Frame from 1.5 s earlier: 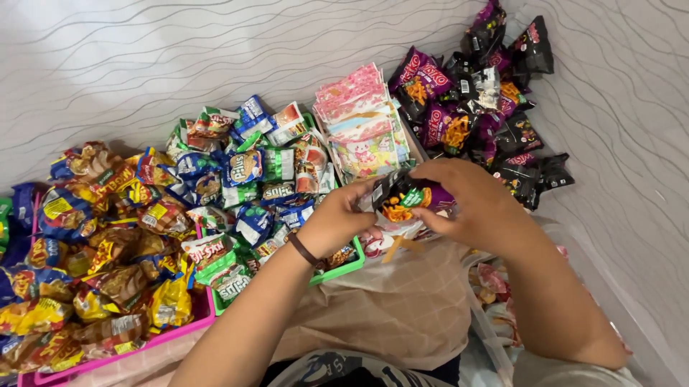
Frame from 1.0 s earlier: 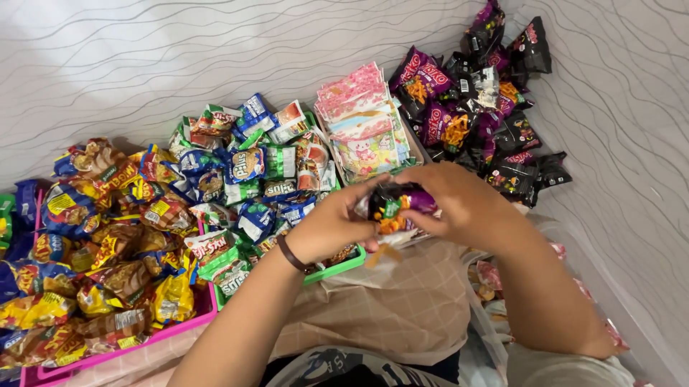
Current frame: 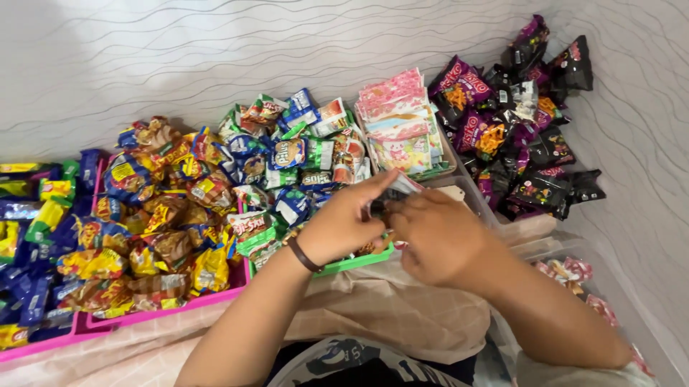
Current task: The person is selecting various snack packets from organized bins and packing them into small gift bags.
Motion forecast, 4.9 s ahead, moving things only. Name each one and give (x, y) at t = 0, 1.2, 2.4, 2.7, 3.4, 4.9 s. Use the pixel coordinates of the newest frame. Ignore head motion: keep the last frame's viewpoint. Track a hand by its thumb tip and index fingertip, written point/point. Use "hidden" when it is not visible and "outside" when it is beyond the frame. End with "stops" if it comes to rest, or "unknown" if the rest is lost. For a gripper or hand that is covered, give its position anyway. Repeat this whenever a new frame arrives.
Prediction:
pink patterned drawstring gift bag: (396, 199) (285, 219) (263, 247) (260, 236) (274, 240) (279, 254)
green snack packet: hidden hidden hidden (278, 169) (259, 199) (283, 261)
left hand: (378, 228)/(398, 174) (238, 219)/(249, 170) (221, 261)/(256, 222) (232, 254)/(256, 207) (246, 262)/(261, 206) (249, 292)/(266, 233)
right hand: (406, 252)/(401, 228) (318, 224)/(323, 225) (289, 189)/(277, 175) (283, 183)/(276, 161) (276, 194)/(258, 174) (304, 293)/(302, 279)

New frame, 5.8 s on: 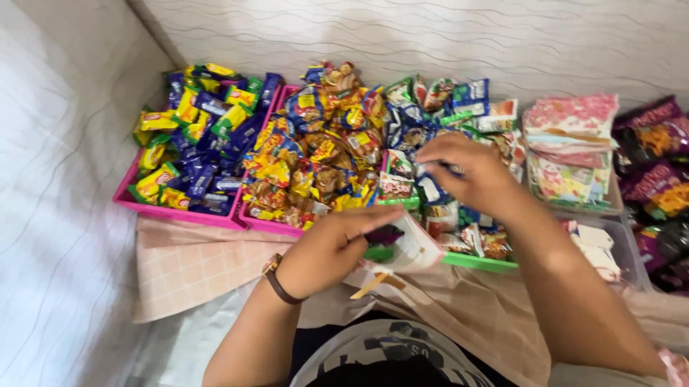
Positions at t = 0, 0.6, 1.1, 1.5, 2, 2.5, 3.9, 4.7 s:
pink patterned drawstring gift bag: (401, 245) (364, 269) (357, 216) (355, 180) (355, 203) (352, 209) (373, 202) (365, 209)
green snack packet: (379, 253) (353, 272) hidden hidden hidden hidden hidden hidden
brown and yellow snack packet: hidden hidden (350, 130) (355, 108) (357, 153) (349, 177) hidden hidden
left hand: (354, 248)/(404, 213) (329, 252)/(374, 231) (317, 211)/(347, 178) (323, 185)/(344, 143) (329, 190)/(342, 153) (330, 199)/(348, 158) (350, 220)/(374, 170) (346, 221)/(368, 170)
right hand: (430, 172)/(418, 160) (279, 224)/(263, 189) (339, 143)/(350, 117) (373, 116)/(373, 99) (389, 161)/(381, 127) (368, 179)/(357, 176) (372, 214)/(384, 214) (363, 229)/(377, 229)

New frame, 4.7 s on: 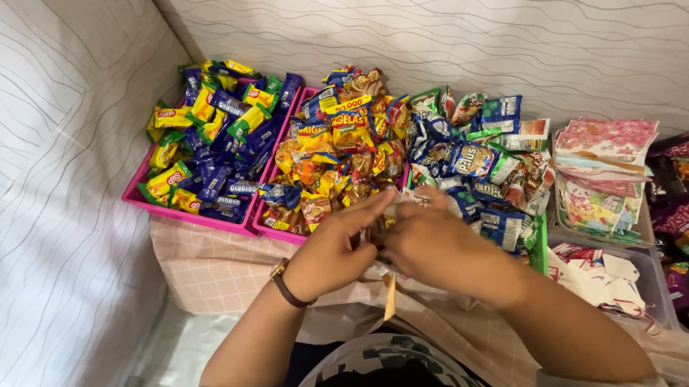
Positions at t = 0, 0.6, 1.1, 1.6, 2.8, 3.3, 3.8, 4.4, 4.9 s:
pink patterned drawstring gift bag: (388, 236) (391, 235) (371, 252) (277, 241) (275, 225) (326, 229) (352, 214) (356, 226) (365, 220)
brown and yellow snack packet: hidden (384, 234) (359, 245) (270, 234) (270, 219) hidden hidden hidden hidden
yellow and green wafer packet: hidden hidden hidden (210, 138) (210, 140) (302, 225) (328, 235) (352, 244) hidden
left hand: (368, 250)/(394, 198) (356, 243)/(387, 225) (316, 260)/(354, 219) (224, 146)/(221, 131) (185, 134)/(181, 120) (300, 227)/(303, 198) (351, 244)/(346, 233) (330, 254)/(343, 231) (356, 256)/(347, 253)
right hand: (383, 256)/(398, 257) (427, 239)/(405, 225) (417, 271)/(376, 217) (320, 262)/(281, 200) (317, 249)/(282, 180) (344, 245)/(320, 181) (371, 243)/(346, 184) (376, 244)/(349, 182) (397, 234)/(355, 179)

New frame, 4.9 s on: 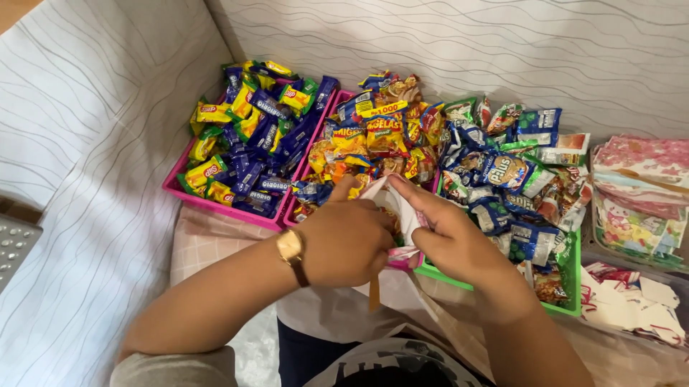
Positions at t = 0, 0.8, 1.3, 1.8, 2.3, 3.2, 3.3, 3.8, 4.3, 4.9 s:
pink patterned drawstring gift bag: (395, 223) (367, 259) (424, 237) (453, 245) (483, 233) (498, 215) (499, 217) (489, 228) (482, 236) (468, 239)
left hand: (385, 256)/(375, 253) (388, 247)/(384, 233) (432, 259)/(414, 211) (440, 212)/(429, 221) (469, 205)/(459, 214) (485, 242)/(499, 253) (494, 248)/(517, 248) (482, 237)/(499, 241) (474, 234)/(486, 241) (477, 262)/(482, 272)
right hand: (426, 240)/(389, 182) (392, 231)/(384, 221) (467, 219)/(462, 215) (481, 222)/(495, 217) (488, 243)/(507, 218) (497, 265)/(502, 255) (494, 271)/(498, 265) (469, 314)/(471, 309) (461, 352)/(456, 333) (459, 260)/(461, 230)

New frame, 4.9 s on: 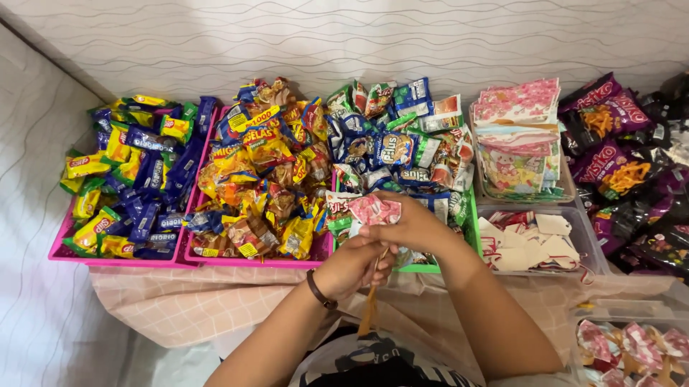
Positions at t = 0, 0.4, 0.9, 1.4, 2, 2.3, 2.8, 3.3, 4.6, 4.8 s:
pink patterned drawstring gift bag: (375, 220) (379, 221) (385, 218) (384, 222) (388, 219) (385, 217) (388, 216) (384, 216) (382, 226) (380, 223)
left hand: (387, 240)/(393, 248) (391, 239)/(399, 250) (390, 251)/(395, 242) (398, 262)/(395, 247) (386, 248)/(387, 242) (386, 250)/(383, 246) (392, 256)/(388, 246) (383, 241)/(383, 239) (385, 259)/(380, 249) (385, 261)/(377, 249)
right hand: (371, 242)/(369, 212) (376, 221)/(374, 205) (383, 232)/(396, 179) (391, 248)/(391, 242) (405, 252)/(404, 232) (399, 253)/(401, 234) (402, 248)/(394, 250) (396, 274)/(389, 269) (397, 263)/(399, 242) (394, 270)/(394, 250)

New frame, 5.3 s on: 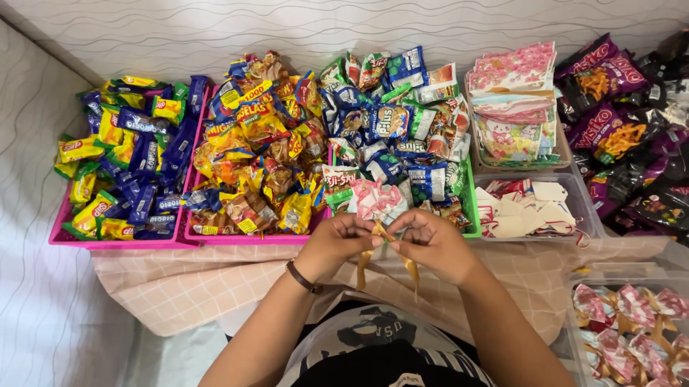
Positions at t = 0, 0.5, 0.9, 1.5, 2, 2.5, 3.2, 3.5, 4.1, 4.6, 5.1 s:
pink patterned drawstring gift bag: (378, 205) (380, 210) (382, 214) (387, 190) (394, 186) (393, 187) (396, 189) (397, 189) (399, 189) (397, 189) (398, 195)
paper gift tag with string: hidden hidden hidden hidden hidden hidden hidden hidden (514, 228) (489, 215) (417, 231)
left hand: (379, 244)/(374, 230) (379, 248)/(377, 232) (382, 242)/(372, 247) (381, 205)/(378, 204) (387, 202)/(385, 202) (387, 204)/(385, 205) (389, 207)/(386, 208) (390, 207)/(388, 207) (392, 208)/(390, 208) (397, 210)/(395, 208) (401, 225)/(397, 219)
right hand: (393, 249)/(393, 229) (396, 253)/(385, 239) (397, 254)/(389, 242) (525, 207)/(523, 195) (538, 216)/(538, 208) (525, 217)/(528, 209) (534, 209)/(540, 191) (530, 240)/(519, 243) (507, 242)/(511, 243) (509, 209)/(504, 209) (420, 234)/(415, 215)

